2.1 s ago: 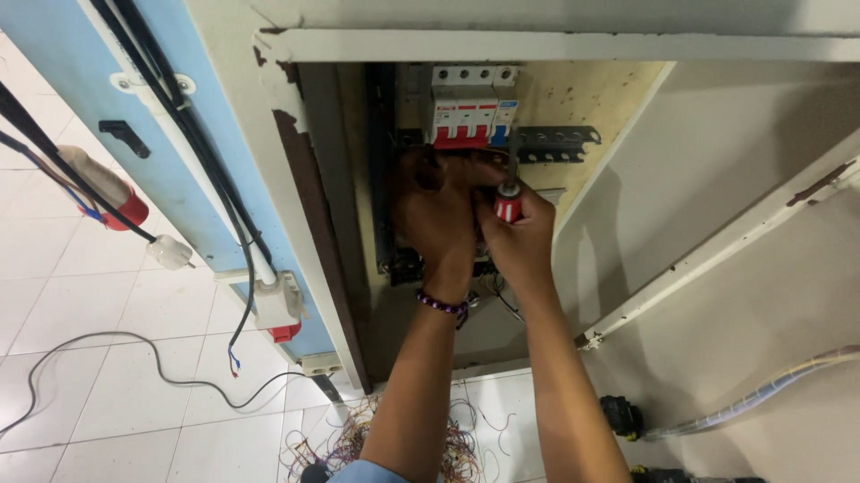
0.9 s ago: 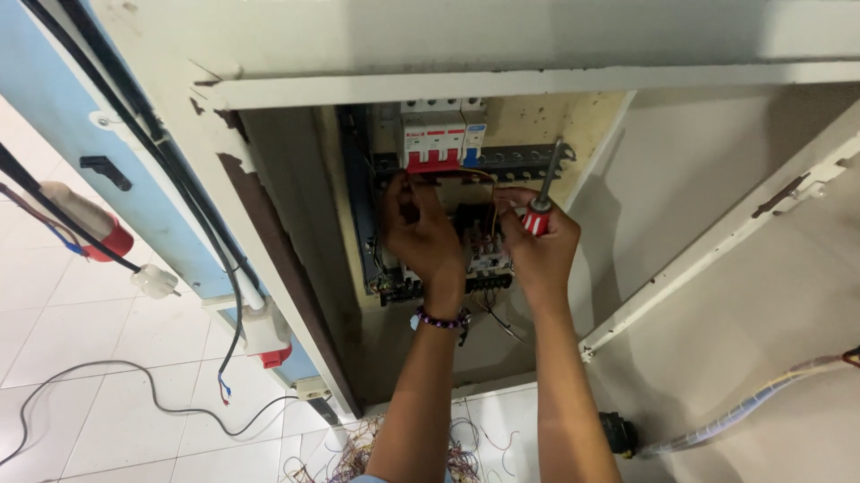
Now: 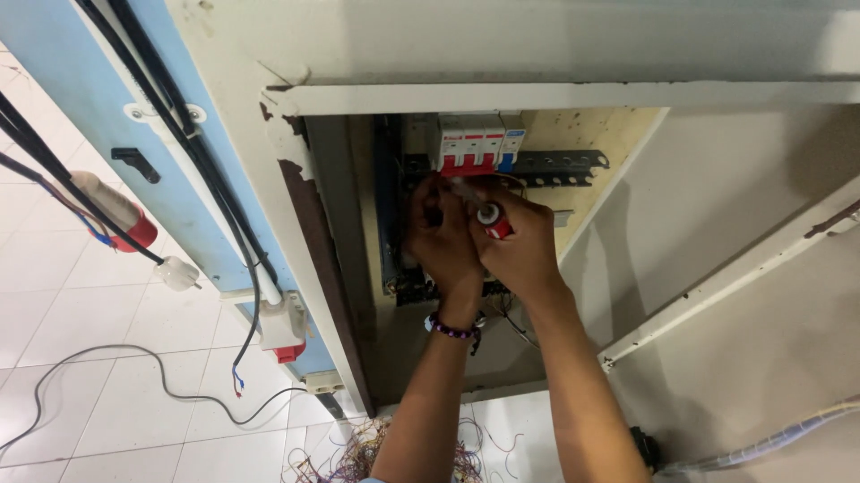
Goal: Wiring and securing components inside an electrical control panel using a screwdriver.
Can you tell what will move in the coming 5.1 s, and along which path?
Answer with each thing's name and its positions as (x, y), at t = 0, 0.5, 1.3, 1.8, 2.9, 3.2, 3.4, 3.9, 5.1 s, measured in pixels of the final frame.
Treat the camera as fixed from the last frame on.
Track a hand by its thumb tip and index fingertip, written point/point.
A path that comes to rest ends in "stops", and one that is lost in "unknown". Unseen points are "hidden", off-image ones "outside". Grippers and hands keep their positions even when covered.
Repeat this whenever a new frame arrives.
red and white handled screwdriver: (496, 221) (485, 223) (474, 203) (465, 212) (470, 209) (471, 209) (470, 211) (474, 209) (477, 225)
left hand: (451, 186)/(428, 172) (445, 194)/(427, 178) (444, 197)/(433, 181) (446, 200)/(433, 181) (438, 206)/(418, 181) (446, 201)/(424, 175) (449, 200)/(426, 174) (443, 206)/(426, 178) (423, 234)/(436, 246)
right hand: (466, 193)/(465, 209) (469, 205)/(457, 187) (454, 179)/(453, 173) (470, 189)/(451, 173) (459, 164)/(451, 164) (460, 173)/(448, 171) (457, 171)/(453, 168) (462, 176)/(453, 166) (428, 210)/(451, 229)

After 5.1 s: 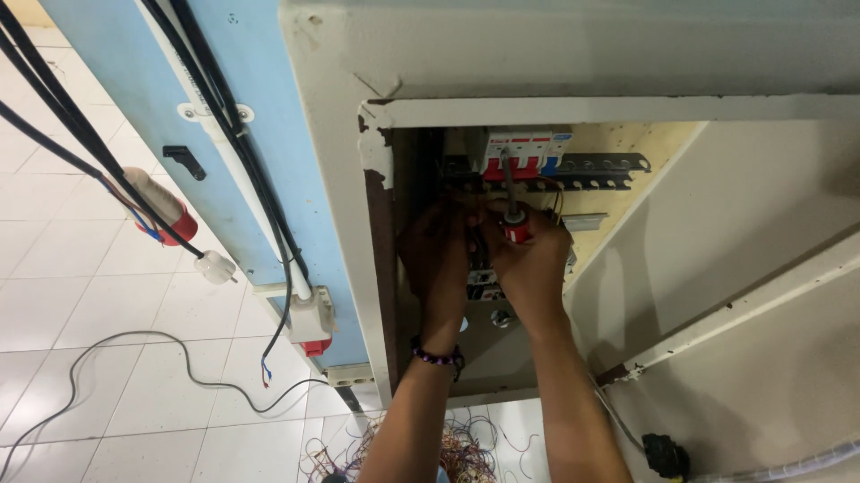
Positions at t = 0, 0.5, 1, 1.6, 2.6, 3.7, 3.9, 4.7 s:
red and white handled screwdriver: (516, 228) (528, 224) (532, 220) (542, 226) (539, 300) (545, 290) (544, 291) (519, 296)
thin red wire: (535, 180) (487, 189) (487, 188) (489, 190) (486, 201) (481, 204) stops
left hand: (453, 234)/(465, 246) (475, 204)/(475, 221) (478, 215)/(482, 218) (484, 197)/(479, 200) (485, 254)/(476, 242) (488, 259)/(483, 245) (490, 261)/(485, 250) (480, 261)/(480, 252)
right hand: (467, 211)/(489, 231) (483, 198)/(493, 232) (504, 212)/(499, 221) (503, 229)/(503, 231) (499, 298)/(503, 318) (495, 272)/(499, 281) (496, 281)/(498, 279) (493, 291)/(497, 274)

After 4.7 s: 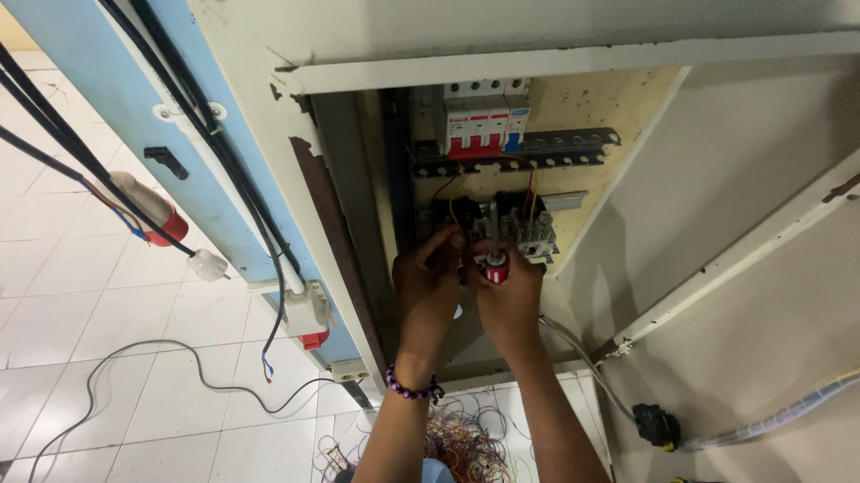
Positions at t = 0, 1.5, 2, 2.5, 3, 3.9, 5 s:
red and white handled screwdriver: (496, 270) (487, 356) (483, 314) (485, 313) (484, 306) stops
left hand: (456, 237)/(457, 230) (451, 227)/(445, 215) (447, 225)/(447, 221) (447, 230)/(446, 226) (450, 233)/(449, 230) stops
right hand: (470, 267)/(473, 250) (490, 392)/(489, 354) (482, 341)/(488, 310) (509, 339)/(488, 324) (488, 348)/(511, 331) (492, 358)/(519, 333) (483, 351)/(501, 334)

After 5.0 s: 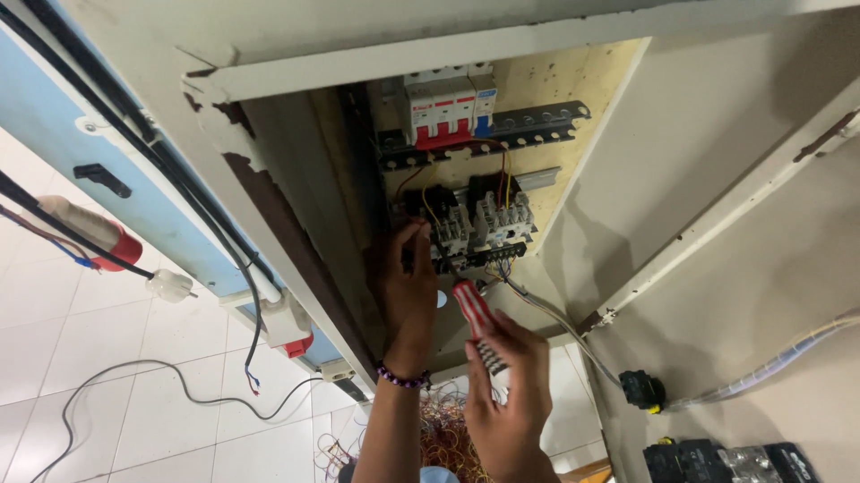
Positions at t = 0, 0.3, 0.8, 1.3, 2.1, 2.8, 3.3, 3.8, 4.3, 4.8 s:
red and white handled screwdriver: (469, 298) (470, 299) (470, 296) (469, 295) (479, 296) (481, 295) (479, 291) (484, 289) (466, 290) (462, 301)
left hand: (423, 238)/(421, 230) (425, 234)/(422, 230) (424, 235)/(419, 233) (425, 235)/(424, 231) (418, 236)/(430, 225) (428, 230)/(429, 225) (431, 231)/(436, 221) (429, 233)/(431, 228) (412, 230)/(411, 220) (420, 232)/(414, 219)
right hand: (470, 349)/(487, 331) (474, 350)/(496, 325) (476, 346)/(495, 326) (470, 346)/(489, 328) (480, 340)/(487, 327) (485, 338)/(507, 312) (486, 340)/(512, 315) (487, 348)/(529, 329) (465, 349)/(500, 313) (466, 355)/(471, 339)

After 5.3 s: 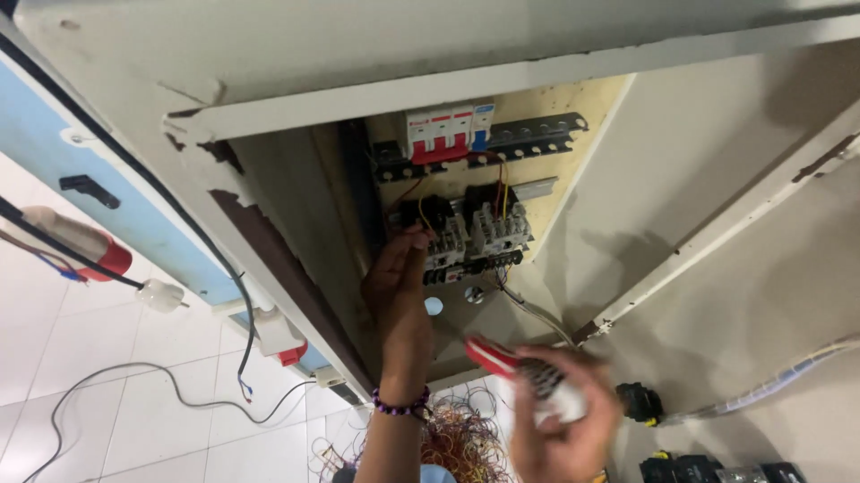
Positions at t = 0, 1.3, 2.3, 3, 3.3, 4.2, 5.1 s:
red and white handled screwdriver: (492, 357) (485, 303) (480, 372) (475, 381) (478, 387) (481, 383) (488, 387)
left hand: (425, 244)/(418, 229) (444, 276)/(444, 272) (447, 277)/(452, 270) (445, 283)/(453, 273) (445, 280)/(453, 272) (442, 276)/(449, 276) (441, 279)/(446, 273)
right hand: (512, 376)/(525, 356) (456, 291)/(457, 281) (462, 292)/(460, 298) (475, 296)/(463, 305) (462, 296)/(458, 304) (459, 289)/(452, 303) (463, 292)/(451, 311)

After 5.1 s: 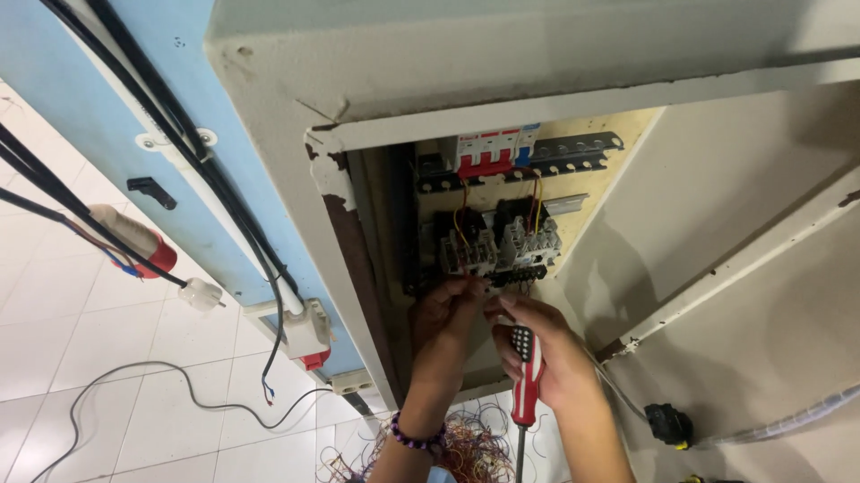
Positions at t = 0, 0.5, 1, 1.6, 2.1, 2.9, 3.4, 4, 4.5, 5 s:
red and white handled screwdriver: (525, 398) (510, 334) (540, 413) (549, 434) (552, 435) (551, 435) (550, 433) (541, 435) (530, 431) (531, 421)
thin red wire: (465, 199) (465, 200) (453, 199) (447, 197) (446, 197) (451, 196) stops
left hand: (476, 291)/(481, 285) (479, 294)/(483, 294) (463, 266)/(455, 259) (455, 253)/(453, 249) (454, 250)/(452, 244) (451, 251)/(464, 244) (451, 257)/(466, 243) (460, 258)/(465, 250) stops
right hand: (502, 303)/(488, 322) (488, 319)/(492, 308) (524, 335)/(515, 339) (526, 356)/(522, 362) (527, 356)/(525, 362) (524, 357)/(522, 362) (527, 354)/(525, 356) (532, 349)/(529, 354) (548, 400)/(537, 407) (568, 432)/(544, 417)

